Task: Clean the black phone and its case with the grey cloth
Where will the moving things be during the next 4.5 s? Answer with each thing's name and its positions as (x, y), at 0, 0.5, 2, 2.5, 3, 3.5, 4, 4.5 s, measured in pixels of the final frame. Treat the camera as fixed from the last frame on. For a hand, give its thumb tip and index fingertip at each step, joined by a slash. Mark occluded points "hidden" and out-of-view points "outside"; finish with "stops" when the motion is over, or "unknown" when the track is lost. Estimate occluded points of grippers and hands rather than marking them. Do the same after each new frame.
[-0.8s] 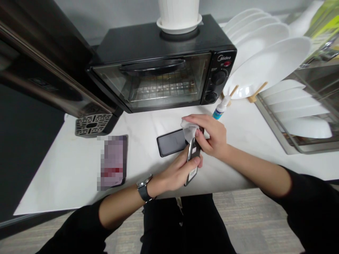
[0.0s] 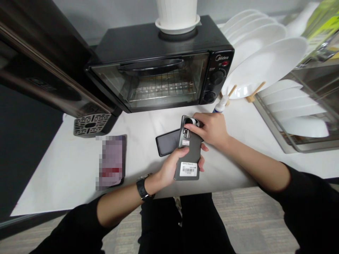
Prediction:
black smartphone: (189, 149) (189, 150) (189, 149) (189, 150) (189, 150) (189, 151) (189, 149) (184, 140)
grey cloth: (194, 121) (194, 122) (189, 119) (186, 120) (186, 118) (182, 120) (183, 117) (184, 115)
left hand: (189, 147)/(204, 151) (191, 146)/(204, 151) (191, 146)/(205, 151) (191, 145)/(205, 151) (191, 145)/(205, 151) (191, 146)/(205, 152) (189, 143)/(205, 152) (181, 131)/(195, 138)
right hand: (183, 126)/(191, 125) (183, 127)/(191, 124) (185, 127)/(186, 121) (184, 127)/(182, 120) (187, 126)/(180, 118) (186, 126)/(181, 118) (186, 123)/(182, 120) (190, 120)/(185, 110)

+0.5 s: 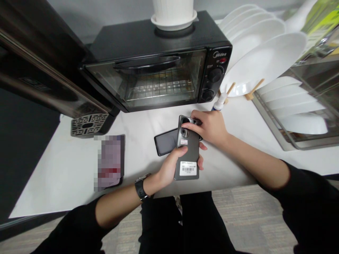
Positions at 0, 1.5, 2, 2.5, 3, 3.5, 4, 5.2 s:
black smartphone: (188, 149) (188, 148) (187, 150) (188, 149) (188, 150) (187, 148) (182, 140) (181, 139)
grey cloth: (193, 121) (187, 118) (184, 119) (185, 117) (180, 119) (181, 116) (183, 114) (172, 137)
left hand: (190, 145)/(202, 150) (189, 145)/(203, 150) (189, 145)/(204, 150) (189, 144)/(204, 150) (189, 145)/(204, 151) (188, 143)/(204, 151) (179, 130)/(194, 137) (183, 135)/(181, 144)
right hand: (181, 126)/(189, 123) (183, 127)/(185, 120) (183, 127)/(180, 119) (185, 125)/(178, 117) (185, 126)/(179, 118) (184, 122)/(180, 119) (188, 119)/(184, 109) (176, 152)/(164, 142)

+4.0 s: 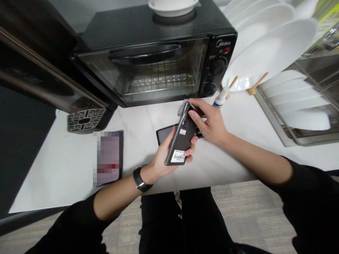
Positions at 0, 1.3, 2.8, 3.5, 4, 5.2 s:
black smartphone: (182, 135) (180, 134) (175, 124) (175, 130) (168, 126) (169, 124)
grey cloth: (182, 109) (171, 133) (169, 146) (178, 118) (175, 125) (172, 129)
left hand: (178, 126)/(194, 133) (183, 131)/(181, 140) (154, 115)/(182, 113) (162, 118)/(177, 112) (153, 116)/(170, 108) (156, 115)/(174, 109)
right hand: (188, 114)/(183, 104) (176, 148)/(163, 138) (175, 161)/(158, 140) (179, 144)/(170, 112) (178, 155)/(165, 124) (178, 160)/(165, 130)

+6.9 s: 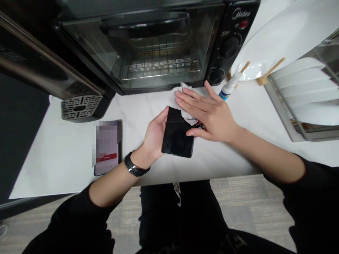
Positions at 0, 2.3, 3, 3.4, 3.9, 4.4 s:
black smartphone: (181, 128) (179, 120) (176, 119) (178, 119) (179, 130) (176, 122)
grey cloth: (185, 104) (170, 138) (174, 138) (166, 140) (188, 108) (165, 140)
left hand: (168, 109)/(182, 104) (169, 108)/(191, 110) (165, 107)/(183, 105) (166, 106)/(185, 105) (169, 110)/(181, 107) (167, 110)/(187, 113)
right hand: (184, 141)/(173, 105) (182, 168)/(166, 130) (182, 162)/(166, 137) (189, 165)/(167, 138) (183, 151)/(170, 117) (182, 169)/(166, 141)

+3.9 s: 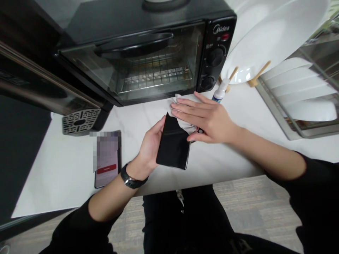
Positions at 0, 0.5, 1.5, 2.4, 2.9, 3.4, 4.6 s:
black smartphone: (175, 137) (173, 129) (158, 147) (187, 138) (189, 146) stops
grey cloth: (183, 115) (163, 148) (183, 108) stops
left hand: (165, 119)/(175, 115) (163, 118)/(183, 120) (163, 135)/(161, 130) (190, 153)/(186, 123) (182, 163)/(184, 140) (182, 160)/(187, 139) (182, 158)/(179, 132)
right hand: (180, 158)/(165, 127) (181, 177)/(163, 150) (195, 104)/(183, 95) (190, 115)/(179, 117) (200, 160)/(190, 132) (196, 159)/(184, 130) (205, 149)/(196, 129)

